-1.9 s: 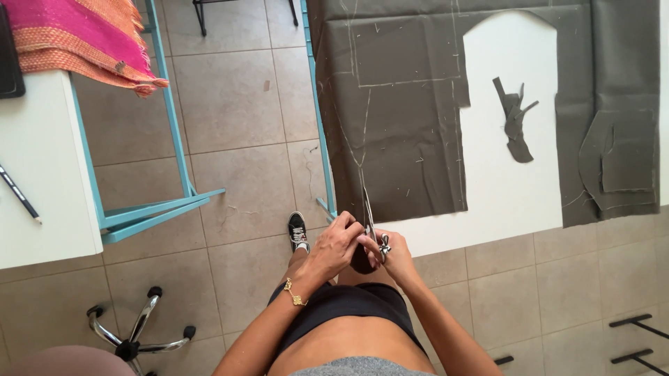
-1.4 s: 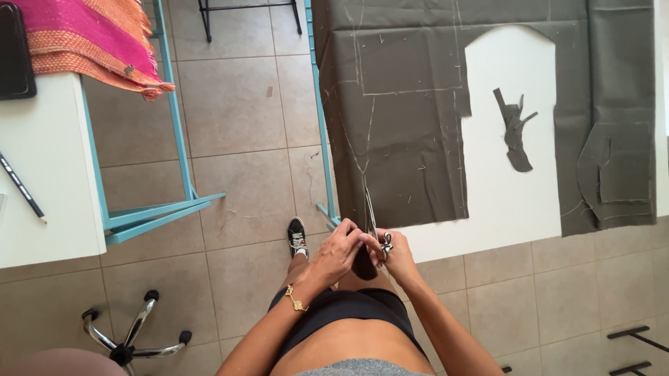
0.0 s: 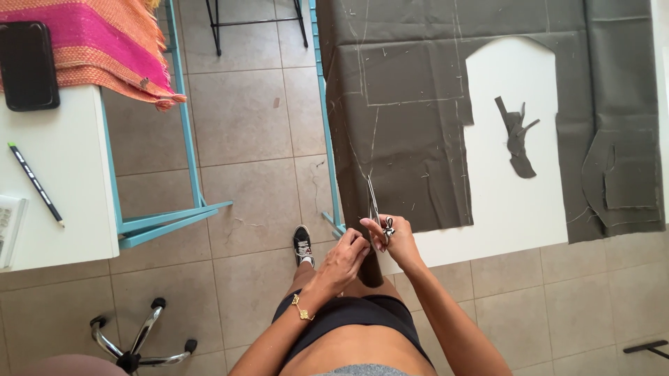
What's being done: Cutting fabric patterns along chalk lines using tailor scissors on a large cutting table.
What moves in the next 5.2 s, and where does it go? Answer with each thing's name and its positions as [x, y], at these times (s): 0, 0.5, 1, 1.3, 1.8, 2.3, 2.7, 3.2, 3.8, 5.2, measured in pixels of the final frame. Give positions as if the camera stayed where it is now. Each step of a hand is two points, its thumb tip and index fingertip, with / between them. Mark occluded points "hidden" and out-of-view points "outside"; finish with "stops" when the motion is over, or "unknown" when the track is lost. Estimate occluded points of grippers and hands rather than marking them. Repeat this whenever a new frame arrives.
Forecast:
metal tailor scissors: [378, 217] [378, 226] [371, 205] [370, 209] [367, 207] [369, 199] [370, 191] [373, 178] [373, 169] [374, 148]
large dark olive fabric sheet: [460, 104] [461, 109] [465, 94] [458, 81] [449, 69] [452, 63] [451, 58] [451, 53] [451, 52] [451, 37]
left hand: [369, 251]/[366, 251] [356, 252]/[346, 254] [354, 254]/[348, 254] [348, 252]/[344, 251] [345, 252]/[340, 250] [345, 252]/[335, 253] [346, 253]/[335, 254] [345, 254]/[333, 256] [343, 256]/[331, 257] [341, 258]/[327, 260]
right hand: [360, 221]/[371, 239] [364, 229]/[365, 247] [355, 207]/[357, 228] [353, 207]/[354, 229] [349, 207]/[359, 231] [351, 196]/[359, 220] [353, 190]/[362, 214] [354, 179]/[360, 201] [355, 169]/[363, 193] [358, 145]/[367, 170]

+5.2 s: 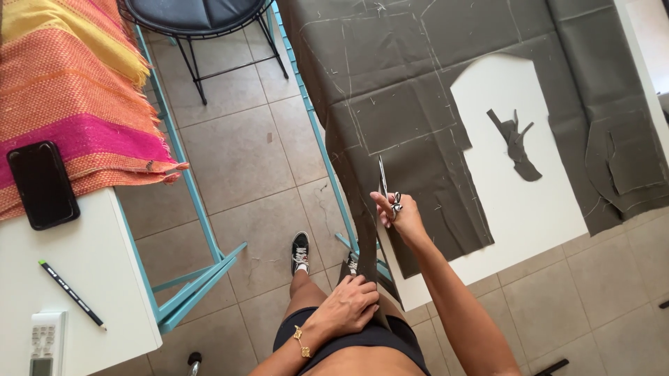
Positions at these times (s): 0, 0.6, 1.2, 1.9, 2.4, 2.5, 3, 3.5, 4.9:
metal tailor scissors: [387, 192] [386, 189] [385, 188] [392, 208] [428, 287] [431, 287] [464, 285] [571, 265] [489, 106]
large dark olive fabric sheet: [444, 89] [446, 87] [444, 84] [446, 80] [445, 81] [443, 78] [443, 76] [431, 21] [431, 21]
left hand: [377, 304]/[364, 308] [377, 304]/[365, 308] [377, 306]/[365, 310] [368, 305]/[356, 306] [353, 298]/[346, 291] [350, 297]/[344, 291] [373, 264]/[380, 245] [502, 239]/[502, 213] [482, 152]/[469, 148]
right hand: [371, 193]/[384, 214] [369, 189]/[381, 211] [369, 188]/[381, 211] [376, 214]/[382, 234] [415, 282]/[409, 301] [418, 282]/[412, 301] [443, 283]/[443, 293] [554, 273]/[549, 272] [497, 120]/[505, 115]

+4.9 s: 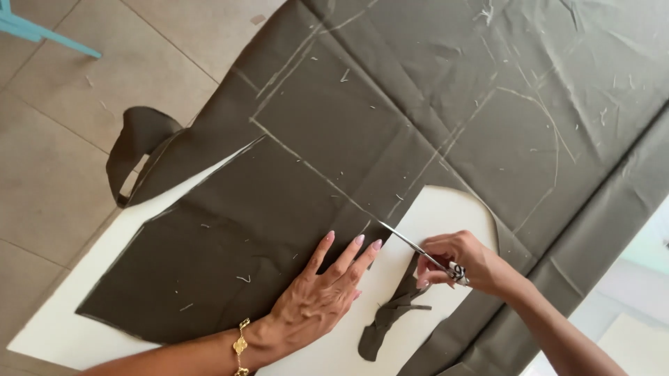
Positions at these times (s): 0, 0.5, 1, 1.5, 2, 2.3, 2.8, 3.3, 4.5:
metal tailor scissors: [426, 256] [418, 252] [411, 249] [403, 244] [399, 240] [394, 238] [386, 232] [375, 225] [351, 204]
left hand: [362, 287]/[357, 266] [358, 287]/[368, 256] [356, 288]/[371, 253] [355, 288]/[369, 253] [343, 291]/[367, 258] [341, 292]/[367, 256] [340, 293]/[368, 258] [343, 294]/[369, 258] [346, 295]/[367, 255]
right hand: [414, 281]/[426, 285] [405, 282]/[417, 278] [395, 278]/[411, 276] [389, 274]/[404, 268] [383, 270]/[406, 266] [376, 269]/[404, 261] [369, 261]/[402, 255] [357, 259]/[388, 253] [332, 235]/[368, 233]

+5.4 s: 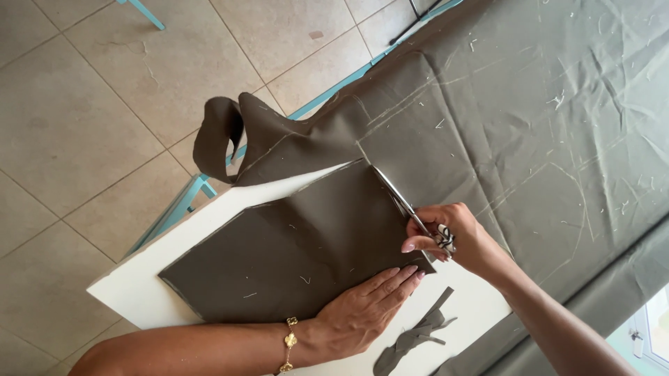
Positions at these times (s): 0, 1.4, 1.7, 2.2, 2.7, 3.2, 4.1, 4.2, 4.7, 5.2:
metal tailor scissors: [416, 217] [412, 200] [426, 179] [423, 174] [422, 171] [448, 214] outside outside outside outside
dark olive fabric pattern panel: [305, 245] [305, 245] [305, 245] [305, 245] [305, 245] [308, 264] [312, 310] [312, 296] [306, 294] [303, 284]
left hand: [392, 315]/[419, 282] [394, 313]/[419, 282] [393, 313]/[418, 284] [393, 311]/[418, 283] [392, 313]/[418, 285] [400, 331]/[423, 311] [352, 337]/[376, 315] [351, 328]/[371, 309] outside outside
right hand: [395, 244]/[420, 253] [394, 232]/[421, 232] [427, 218]/[446, 201] [425, 216]/[444, 192] [421, 210]/[450, 186] [448, 239]/[451, 232] outside outside outside outside

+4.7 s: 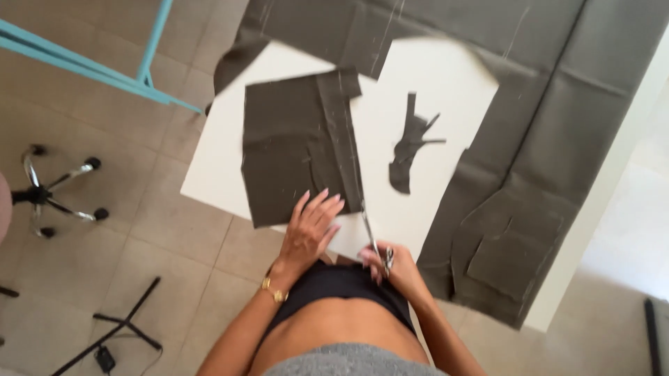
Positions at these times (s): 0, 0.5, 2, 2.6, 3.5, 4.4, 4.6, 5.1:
metal tailor scissors: [376, 245] [369, 245] [368, 244] [366, 234] [365, 226] [360, 219] stops
left hand: [341, 228]/[345, 205] [352, 217]/[353, 203] [347, 212]/[347, 214] [347, 214]/[347, 216] [345, 216]/[347, 217] [338, 222]/[343, 220] [339, 223]/[343, 219] [331, 189]/[341, 167]
right hand: [361, 256]/[363, 260] [353, 252]/[356, 258] [351, 253]/[356, 256] [350, 245]/[356, 250] [347, 234]/[354, 244] [342, 225]/[350, 238] stops

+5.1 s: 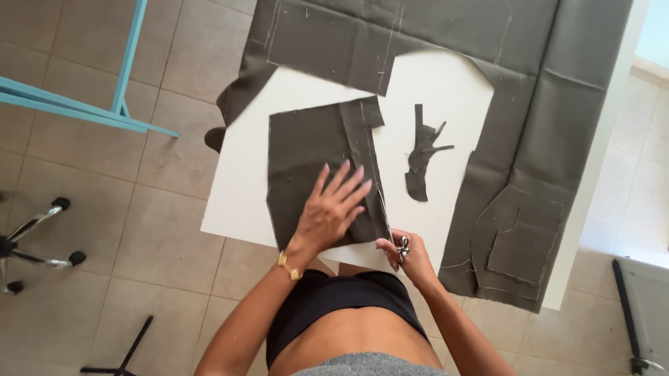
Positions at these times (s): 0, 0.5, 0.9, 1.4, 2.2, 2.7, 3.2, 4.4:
metal tailor scissors: [391, 230] [385, 224] [385, 218] [386, 217] [383, 212] [379, 203] [378, 196] [370, 174]
left hand: [364, 206]/[371, 183] [354, 201]/[359, 172] [354, 201]/[354, 169] [354, 202]/[353, 169] [353, 206]/[353, 174] [354, 209]/[353, 176] [353, 210]/[353, 176] [353, 214]/[352, 178]
right hand: [373, 240]/[385, 252] [369, 237]/[383, 248] [369, 233]/[384, 242] [370, 230]/[383, 238] [367, 222]/[380, 230] [361, 212]/[375, 222] [359, 206]/[371, 215] [352, 186]/[362, 194]

